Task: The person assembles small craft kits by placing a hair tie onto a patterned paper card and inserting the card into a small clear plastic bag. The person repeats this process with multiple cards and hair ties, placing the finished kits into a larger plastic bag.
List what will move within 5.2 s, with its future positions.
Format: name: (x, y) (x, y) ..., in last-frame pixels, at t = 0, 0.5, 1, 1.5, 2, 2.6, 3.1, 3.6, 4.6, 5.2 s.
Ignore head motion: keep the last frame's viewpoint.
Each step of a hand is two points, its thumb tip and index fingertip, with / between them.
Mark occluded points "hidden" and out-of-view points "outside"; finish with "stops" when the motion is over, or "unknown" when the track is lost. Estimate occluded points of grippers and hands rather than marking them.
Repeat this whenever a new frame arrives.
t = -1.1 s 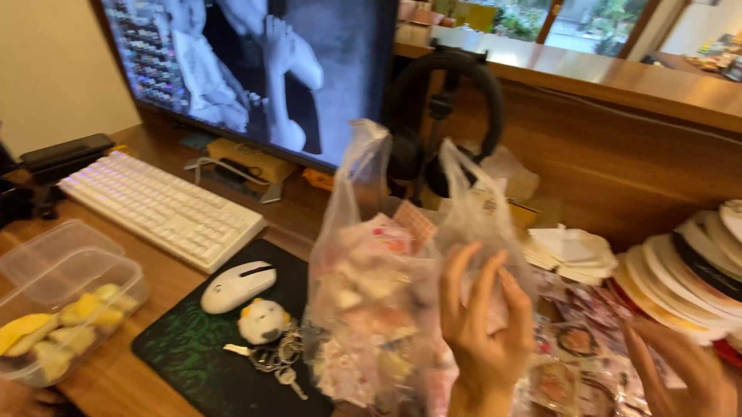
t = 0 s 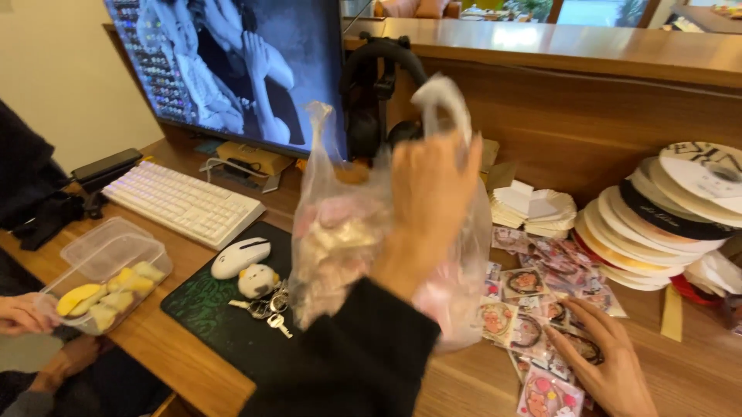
left hand: (479, 139)/(468, 160) (587, 323)/(561, 291) outside/(576, 301) (557, 330)/(570, 298) (575, 311)/(582, 288) (570, 322)/(569, 302) (576, 318)/(574, 298) (560, 314)/(551, 281) (570, 316)/(575, 305) (574, 319)/(579, 310)
right hand: (553, 338)/(560, 301) (557, 340)/(565, 301) (586, 320)/(597, 293) (581, 324)/(576, 309) (570, 333)/(575, 310) (588, 329)/(590, 320) (575, 325)/(586, 299) (574, 328)/(586, 301) (575, 327)/(586, 304) (588, 322)/(590, 310)

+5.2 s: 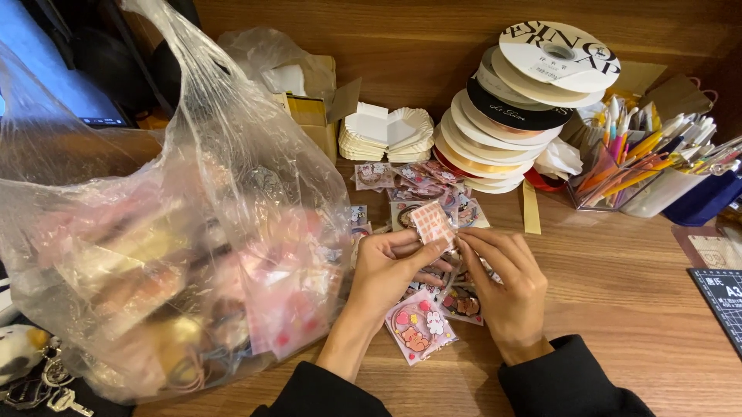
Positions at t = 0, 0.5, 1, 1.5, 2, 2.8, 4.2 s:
small pink checkered packet: (432, 226) (435, 227) (440, 226) (444, 223) (437, 235) (441, 238) (445, 241)
left hand: (445, 249)/(450, 235) (446, 249)/(452, 246) (445, 250)/(447, 234) (431, 232)/(420, 214) (437, 247)/(430, 215) (431, 235)/(427, 220) (438, 235)/(436, 223)
right hand: (460, 247)/(459, 234) (461, 242)/(464, 236) (472, 239)/(475, 228) (484, 229)/(479, 225) (476, 239)/(456, 239) (475, 250)/(463, 229) (460, 244)/(460, 239)

